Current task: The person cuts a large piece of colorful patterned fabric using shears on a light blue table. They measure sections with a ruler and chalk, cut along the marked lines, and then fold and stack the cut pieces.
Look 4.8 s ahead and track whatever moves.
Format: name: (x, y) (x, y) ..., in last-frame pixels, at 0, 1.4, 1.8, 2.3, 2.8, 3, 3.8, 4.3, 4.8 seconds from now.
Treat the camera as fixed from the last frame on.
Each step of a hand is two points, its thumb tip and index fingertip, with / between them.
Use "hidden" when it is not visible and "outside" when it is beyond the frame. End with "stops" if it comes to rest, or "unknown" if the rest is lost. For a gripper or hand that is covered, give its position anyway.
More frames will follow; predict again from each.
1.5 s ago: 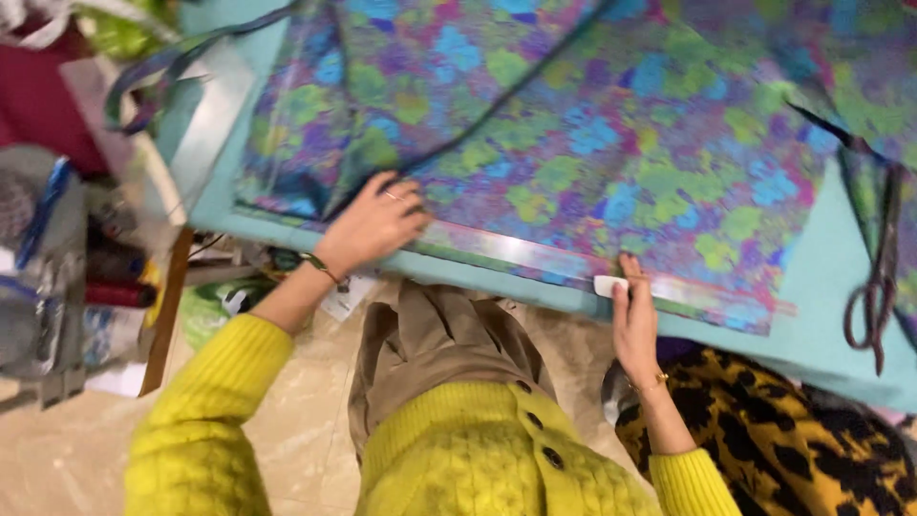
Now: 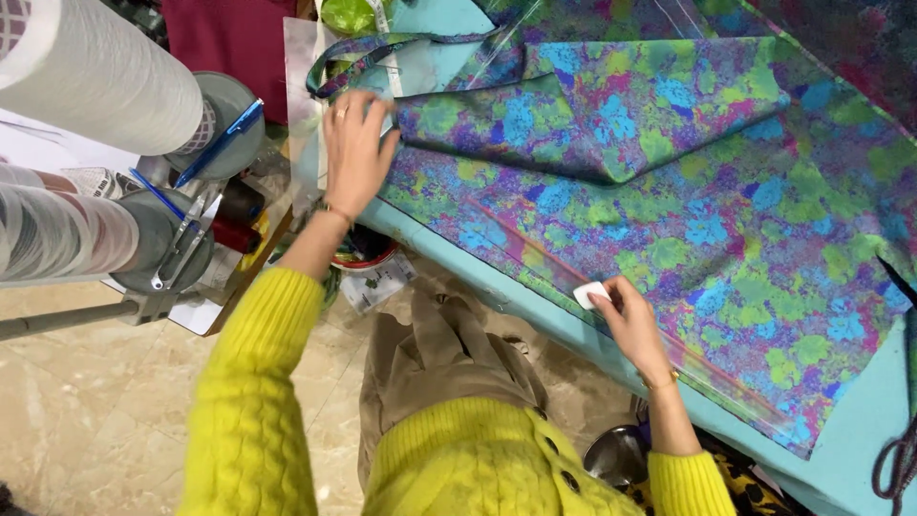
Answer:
long clear ruler: (623, 312) (565, 275) (576, 280) (564, 282) (551, 273) (566, 276) (569, 276) (560, 281) (574, 284)
white tailor's chalk: (590, 295) (561, 258) (572, 265) (572, 266) (523, 229) (581, 248) (568, 255) hidden hidden
left hand: (395, 133)/(392, 110) (392, 190)/(400, 165) (391, 189)/(399, 164) (394, 182)/(401, 165) (418, 190)/(412, 171) (417, 190)/(413, 167) (424, 196)/(434, 182) (450, 199)/(474, 229) (445, 198)/(478, 230)
right hand: (589, 297)/(598, 299) (567, 259)/(569, 263) (580, 265)/(582, 269) (579, 267)/(581, 269) (530, 231)/(534, 230) (587, 246)/(587, 250) (571, 252)/(573, 254) (416, 218)/(407, 218) (413, 221)/(404, 217)

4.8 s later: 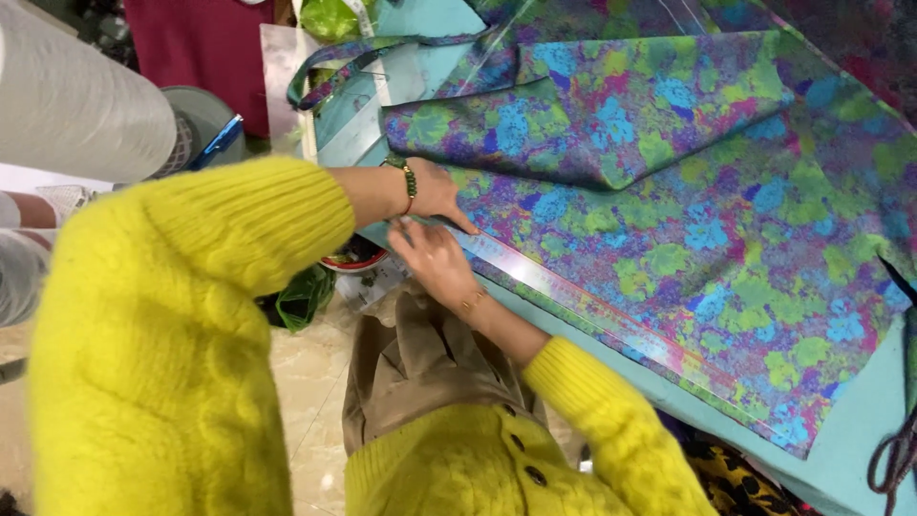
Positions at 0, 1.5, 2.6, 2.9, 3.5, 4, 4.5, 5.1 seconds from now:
long clear ruler: (573, 297) (752, 345) outside stops
white tailor's chalk: hidden (769, 380) hidden hidden hidden hidden hidden (903, 376)
colorful patterned fabric: (645, 201) (645, 201) (645, 201) (622, 175) (618, 162) (660, 166) (678, 183) (680, 181)
left hand: (439, 204)/(474, 237) (614, 218)/(620, 197) (413, 158)/(359, 164) (408, 166)/(385, 169) (398, 234)/(375, 220) (429, 239)/(403, 233) (437, 229)/(428, 229) (545, 293)/(555, 275)
right hand: (407, 232)/(397, 229) (787, 380)/(783, 384) (735, 238)/(748, 219) (607, 191)/(612, 165) (607, 172)/(602, 151) (738, 194)/(746, 169) (747, 222)/(778, 200) (653, 219)/(724, 184)

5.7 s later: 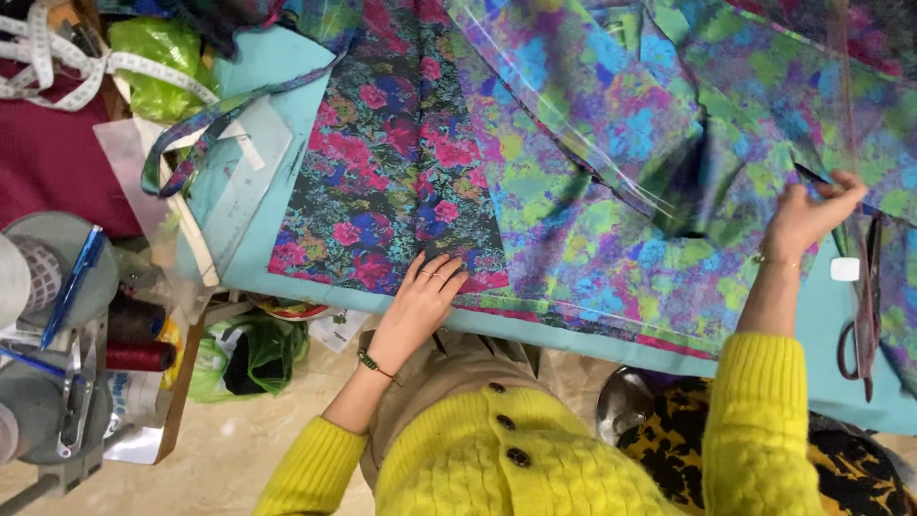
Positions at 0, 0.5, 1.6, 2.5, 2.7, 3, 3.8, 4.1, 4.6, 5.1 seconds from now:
large dark tailor's shears: (867, 308) (867, 308) (891, 311) outside outside (778, 401) (520, 358) (522, 358) (521, 346) (514, 326)
colorful patterned fabric: (609, 165) (596, 186) stops
left hand: (443, 292)/(464, 275) (452, 298)/(462, 285) (500, 303)/(501, 298) (503, 305)/(508, 295) (504, 305)/(509, 296) (498, 299)/(501, 294) (484, 298)/(493, 295) stops
right hand: (801, 189)/(829, 175) (795, 286)/(822, 287) (864, 365)/(897, 359) (916, 444)/outside (885, 473)/(897, 473) (740, 430)/(736, 411) (525, 380)/(513, 346) (524, 376)/(519, 345) (525, 368)/(503, 356) (518, 344)/(500, 346)

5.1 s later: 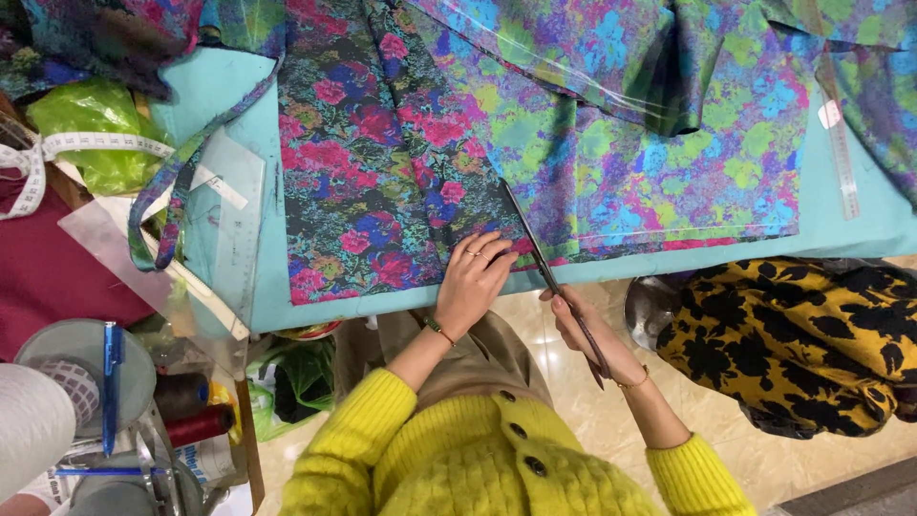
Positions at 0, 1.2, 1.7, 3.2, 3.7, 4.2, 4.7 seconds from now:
large dark tailor's shears: (552, 282) (562, 264) (577, 300) (560, 329) (561, 331) (560, 328) (527, 323)
left hand: (508, 262)/(514, 255) (508, 261)/(515, 254) (490, 253)/(494, 249) (502, 266)/(495, 256) (500, 266)/(494, 257) (501, 266)/(496, 257) (394, 286)/(389, 281)
right hand: (555, 296)/(536, 302) (564, 269)/(551, 294) (589, 317)/(562, 321) (573, 355)/(541, 343) (566, 352)/(545, 345) (561, 352)/(546, 354) (550, 354)/(520, 319)

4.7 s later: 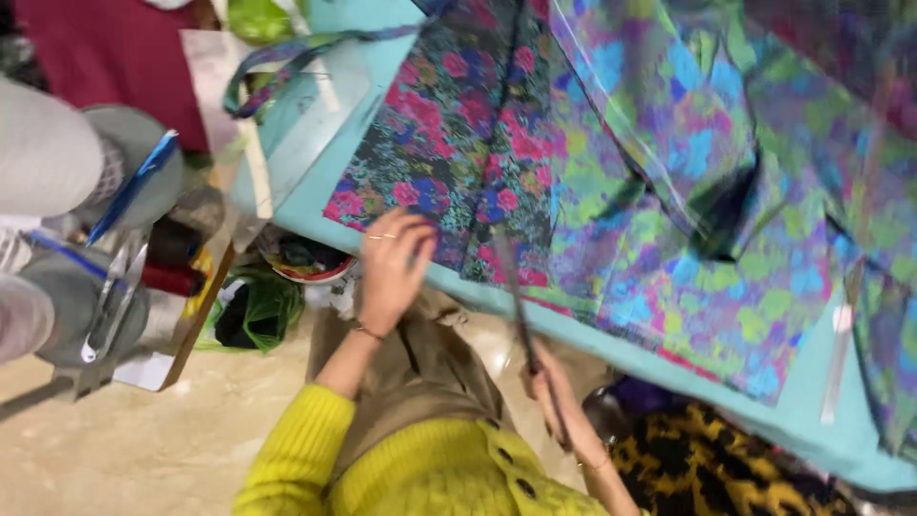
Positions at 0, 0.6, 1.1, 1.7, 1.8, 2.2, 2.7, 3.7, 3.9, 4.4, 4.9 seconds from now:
large dark tailor's shears: (526, 337) (389, 350) (329, 314) (277, 287) (278, 287) (274, 287) (282, 287) (307, 262) (310, 263) (316, 243) (315, 246)
colorful patterned fabric: (616, 201) (616, 201) (612, 181) (610, 187) (610, 190) (613, 193) (612, 192) (616, 196) stops
left hand: (432, 239)/(428, 234) (318, 198)/(321, 193) (327, 194)/(324, 205) (329, 199)/(326, 199) (330, 199)/(327, 199) (330, 200)/(327, 200) (332, 200)/(325, 201) (328, 203)/(327, 207) stops
right hand: (535, 372)/(518, 333) (406, 362)/(373, 350) (343, 327)/(315, 300) (293, 276)/(257, 321) (295, 277)/(255, 319) (293, 284)/(253, 322) (296, 286)/(265, 325) (315, 266)/(276, 284) (303, 269)/(290, 268) (312, 247)/(287, 252) (313, 248)/(291, 255)

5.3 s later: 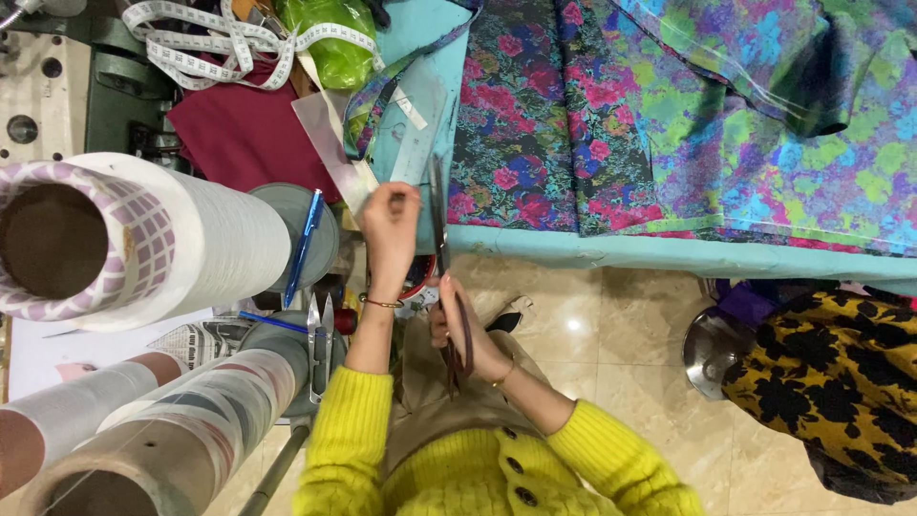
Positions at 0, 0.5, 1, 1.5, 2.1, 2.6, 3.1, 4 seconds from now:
large dark tailor's shears: (444, 272) (443, 310) (471, 319) (474, 319) (504, 303) (729, 267) outside outside
colorful patterned fabric: (695, 115) (695, 115) (695, 115) (695, 115) (695, 115) (695, 115) (701, 97) (713, 93)
thin dark fabric trimming: (426, 183) (400, 174) (398, 172) (398, 172) (398, 172) hidden hidden hidden
left hand: (415, 195)/(414, 192) (411, 200)/(411, 192) (454, 216)/(441, 207) (438, 213)/(432, 200) (449, 217)/(440, 202) (581, 227)/(577, 204) (667, 177)/(665, 134) (514, 146)/(501, 129)
right hand: (445, 274)/(425, 284) (446, 312)/(417, 328) (478, 329)/(441, 330) (476, 333)/(440, 337) (502, 324)/(464, 312) (673, 290)/(651, 273) outside outside

